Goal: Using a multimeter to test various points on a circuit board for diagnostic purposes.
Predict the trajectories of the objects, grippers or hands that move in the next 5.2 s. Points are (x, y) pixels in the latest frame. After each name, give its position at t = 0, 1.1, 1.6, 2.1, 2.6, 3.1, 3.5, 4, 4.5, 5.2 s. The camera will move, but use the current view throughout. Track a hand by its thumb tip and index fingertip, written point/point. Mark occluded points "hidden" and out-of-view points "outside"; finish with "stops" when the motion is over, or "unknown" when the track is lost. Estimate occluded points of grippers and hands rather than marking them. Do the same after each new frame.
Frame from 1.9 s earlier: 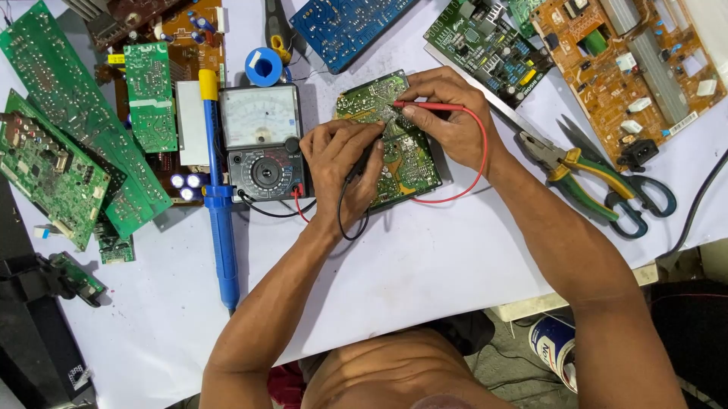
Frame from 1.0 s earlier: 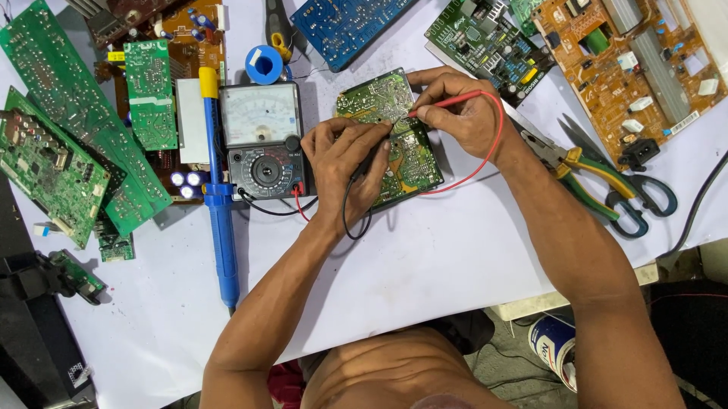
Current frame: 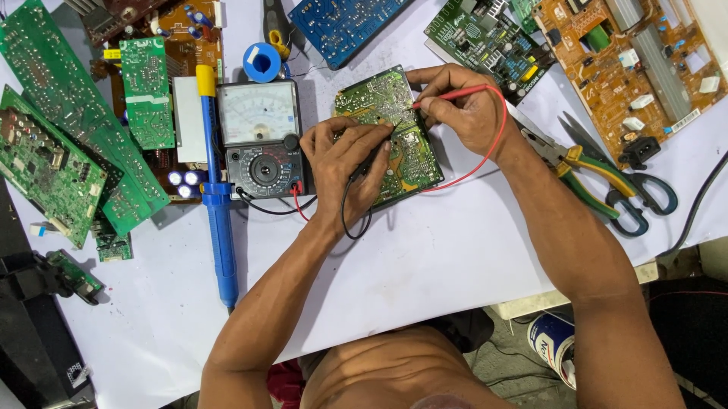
black multimeter probe: (369, 158) (368, 140) (367, 142) (368, 143) (367, 138) (370, 140) (369, 141) (371, 141) (366, 134) (370, 135)
left hand: (388, 138)/(392, 130) (388, 127)/(387, 109) (389, 127)/(390, 113) (392, 130)/(391, 116) (388, 126)/(387, 110) (391, 128)/(387, 106) (389, 127)/(389, 107) (389, 124)/(390, 104) (384, 125)/(382, 105) (389, 128)/(389, 109)
right hand: (426, 102)/(423, 103) (424, 97)/(422, 96) (423, 98)/(423, 96) (421, 96)/(418, 88) stops

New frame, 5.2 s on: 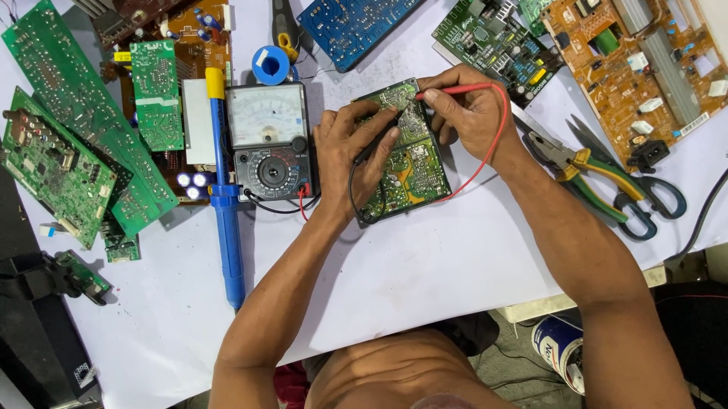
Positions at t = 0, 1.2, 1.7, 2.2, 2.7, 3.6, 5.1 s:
red multimeter probe: (453, 91) (455, 91) (456, 101) stops
right hand: (428, 94)/(425, 91) (431, 93)/(430, 93) (431, 104)/(429, 97) (439, 111)/(439, 107) (438, 111)/(437, 109) (437, 108)/(436, 106) (429, 110)/(429, 110)

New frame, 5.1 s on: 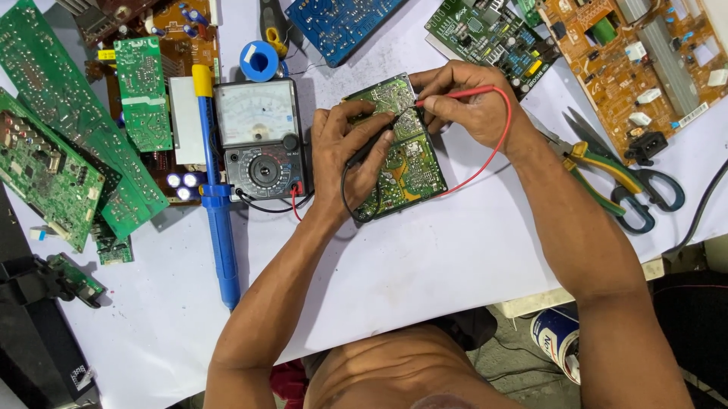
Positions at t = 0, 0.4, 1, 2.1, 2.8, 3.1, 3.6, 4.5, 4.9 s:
red multimeter probe: (453, 97) (450, 96) (447, 99) (444, 97) (438, 105) (430, 116) (428, 113) (424, 110) (427, 117)
black multimeter probe: (371, 141) (368, 140) (368, 139) (362, 135) (361, 136) stops
left hand: (390, 131)/(393, 115) (387, 131)/(390, 115) (388, 130)/(389, 110) (380, 126)/(378, 107) (382, 124)/(377, 105) (381, 123)/(380, 102) (379, 124)/(378, 103) (373, 120)/(371, 98) (379, 122)/(376, 102)
right hand: (424, 102)/(424, 102) (424, 100)/(423, 100) (421, 106)/(421, 100) (416, 103)/(411, 95) (409, 104)/(405, 95) (407, 111)/(402, 103) stops

